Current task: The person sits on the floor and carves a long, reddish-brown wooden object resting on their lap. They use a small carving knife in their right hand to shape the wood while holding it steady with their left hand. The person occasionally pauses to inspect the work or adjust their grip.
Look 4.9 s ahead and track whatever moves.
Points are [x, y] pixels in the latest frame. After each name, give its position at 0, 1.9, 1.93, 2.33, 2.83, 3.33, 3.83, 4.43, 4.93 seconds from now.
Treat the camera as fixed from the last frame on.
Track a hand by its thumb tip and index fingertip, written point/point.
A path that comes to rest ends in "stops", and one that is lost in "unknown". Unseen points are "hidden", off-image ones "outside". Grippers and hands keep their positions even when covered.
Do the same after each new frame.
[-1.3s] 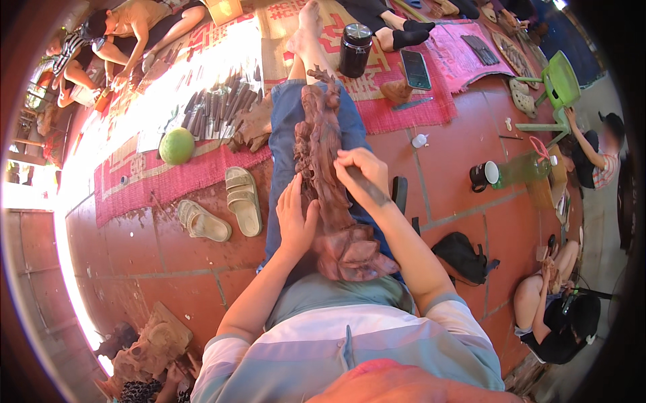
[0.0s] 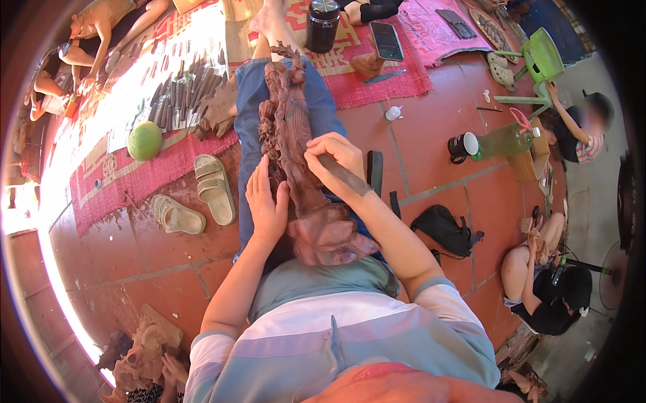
reddish-brown carved wooden statue: [301, 161] [297, 162] [297, 162] [297, 162] [295, 162] [296, 160] [299, 160] [295, 160] [279, 158]
flat grey blunt-ended carving blade: [340, 172] [340, 173] [341, 177] [344, 185] [341, 173] [354, 180] [380, 181] [369, 197] [273, 238]
right hand: [311, 157]/[315, 154] [311, 157]/[313, 155] [311, 157]/[313, 155] [315, 166]/[318, 164] [311, 158]/[315, 155] [323, 171]/[325, 166] [343, 171]/[342, 169] [339, 187]/[337, 182] [225, 243]/[221, 235]

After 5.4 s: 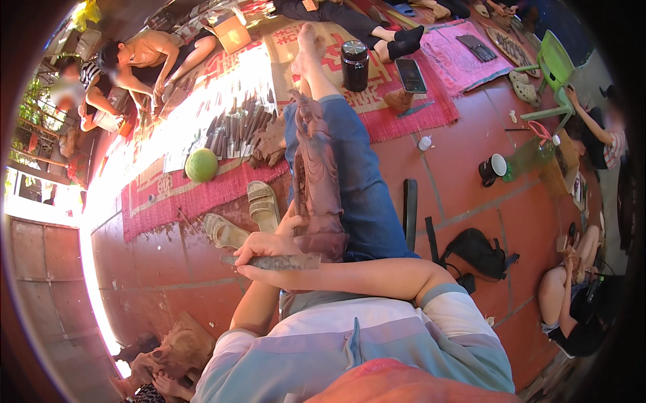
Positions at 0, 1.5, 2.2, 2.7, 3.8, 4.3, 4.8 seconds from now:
reddish-brown carved wooden statue: [319, 183] [332, 188] [342, 173] [327, 183] [327, 172] [329, 171] [333, 185]
flat grey blunt-ended carving blade: [273, 262] [407, 135] [418, 118] [372, 113] [366, 121] stops
dark pointed carving knife: [414, 109] [414, 109] hidden hidden hidden [422, 146] [385, 157]
left hand: [311, 222]/[318, 192] [322, 220]/[303, 189] [325, 195]/[332, 182] [300, 208]/[290, 190] [315, 217]/[302, 194] [312, 201]/[294, 182] [329, 214]/[303, 184]
right hand: [243, 270]/[241, 264] [389, 154]/[391, 147] [385, 160]/[384, 141] [364, 130]/[362, 130] [407, 122]/[407, 124] [403, 159]/[406, 155] [374, 165]/[375, 166]

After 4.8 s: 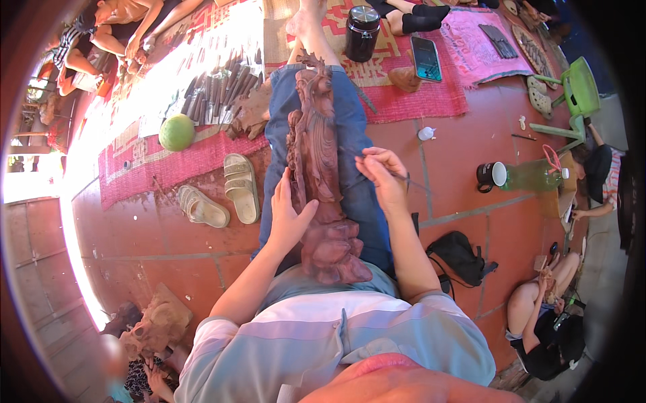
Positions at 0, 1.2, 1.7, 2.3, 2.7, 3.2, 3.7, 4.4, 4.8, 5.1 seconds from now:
dark pointed carving knife: [386, 167] [374, 185] [368, 162] [376, 165] [366, 159] [362, 180] [366, 165] [368, 168] [366, 163] [363, 174]
right hand: [369, 159]/[369, 160] [344, 172]/[350, 173] [338, 147]/[345, 147] [342, 147]/[348, 148] [333, 136]/[339, 137] [332, 153]/[336, 153] [333, 145]/[339, 145] [333, 149]/[339, 150] [331, 140]/[336, 139] [330, 155]/[336, 152]

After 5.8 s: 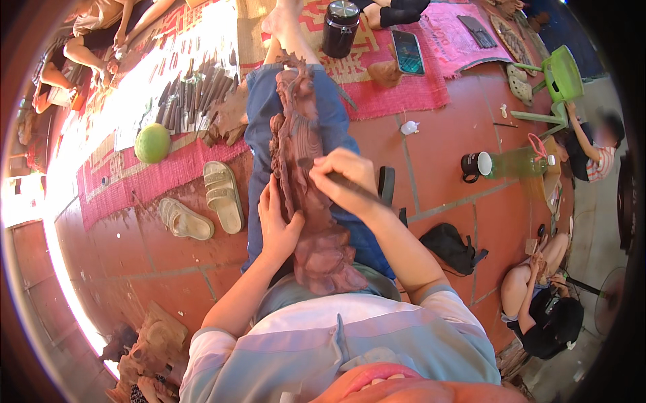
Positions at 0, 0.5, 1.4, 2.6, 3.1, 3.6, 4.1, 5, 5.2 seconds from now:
dark pointed carving knife: [347, 184] [350, 159] [359, 188] [378, 165] [371, 183] [379, 175] [420, 210] [400, 204] [398, 198]
left hand: [297, 214]/[271, 176] [376, 320]/[376, 310] [416, 292]/[402, 377] [292, 212]/[270, 169] [290, 216]/[272, 172] [292, 212]/[271, 171] [306, 219]/[286, 182] [317, 196]/[299, 165] [319, 174]/[297, 142]
right hand: [315, 172]/[322, 170] [318, 144]/[323, 142] [327, 175]/[331, 174] [336, 168]/[342, 169] [335, 184]/[339, 181] [341, 174]/[346, 172] [398, 200]/[400, 202] [383, 192]/[383, 192] [381, 187]/[381, 186]

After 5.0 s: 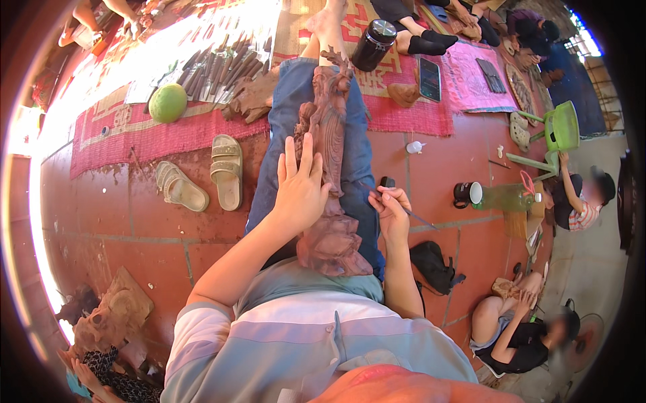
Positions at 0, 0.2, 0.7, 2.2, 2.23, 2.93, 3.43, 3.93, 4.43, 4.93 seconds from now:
dark pointed carving knife: [401, 208] [400, 202] [396, 188] [362, 162] [358, 168] [358, 180] [363, 170] [356, 182] [353, 168] [359, 175]
left hand: [327, 185]/[317, 152] [334, 163]/[321, 130] [340, 174]/[323, 139] [315, 197]/[297, 155] stops
right hand: [386, 195]/[386, 194] [386, 189]/[386, 188] [388, 179]/[389, 176] [333, 142]/[339, 142] [334, 147]/[339, 147] [333, 149]/[338, 150] [333, 149]/[338, 148] [332, 152]/[336, 151] [328, 146]/[332, 145] [332, 152]/[335, 149]

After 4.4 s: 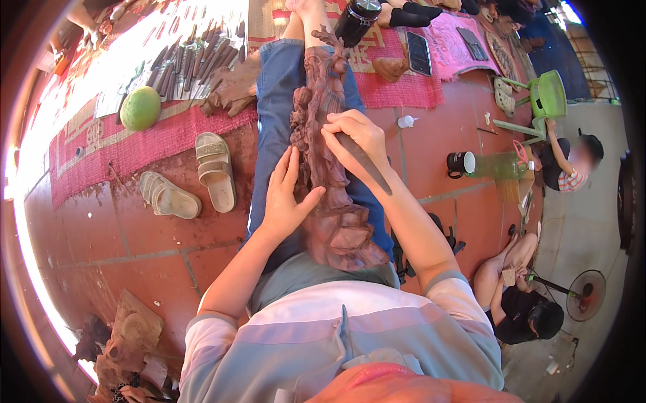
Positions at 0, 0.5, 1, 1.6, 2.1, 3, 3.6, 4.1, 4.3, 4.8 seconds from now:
reddish-brown carved wooden statue: [325, 156] [325, 157] [325, 157] [324, 157] [325, 156] [323, 155] [326, 155] [326, 156] [327, 155] [325, 143]
dark pointed carving knife: [358, 156] [365, 163] [358, 163] [372, 138] [365, 165] [359, 157] [379, 140] [378, 142] [388, 129] [376, 144]
right hand: [329, 135]/[334, 134] [334, 141]/[337, 138] [329, 136]/[333, 134] [341, 113]/[346, 112] [332, 133]/[336, 133] [324, 141]/[328, 139] [338, 122]/[341, 120] [340, 118]/[342, 117] [342, 112]/[344, 109] [341, 117]/[342, 117]

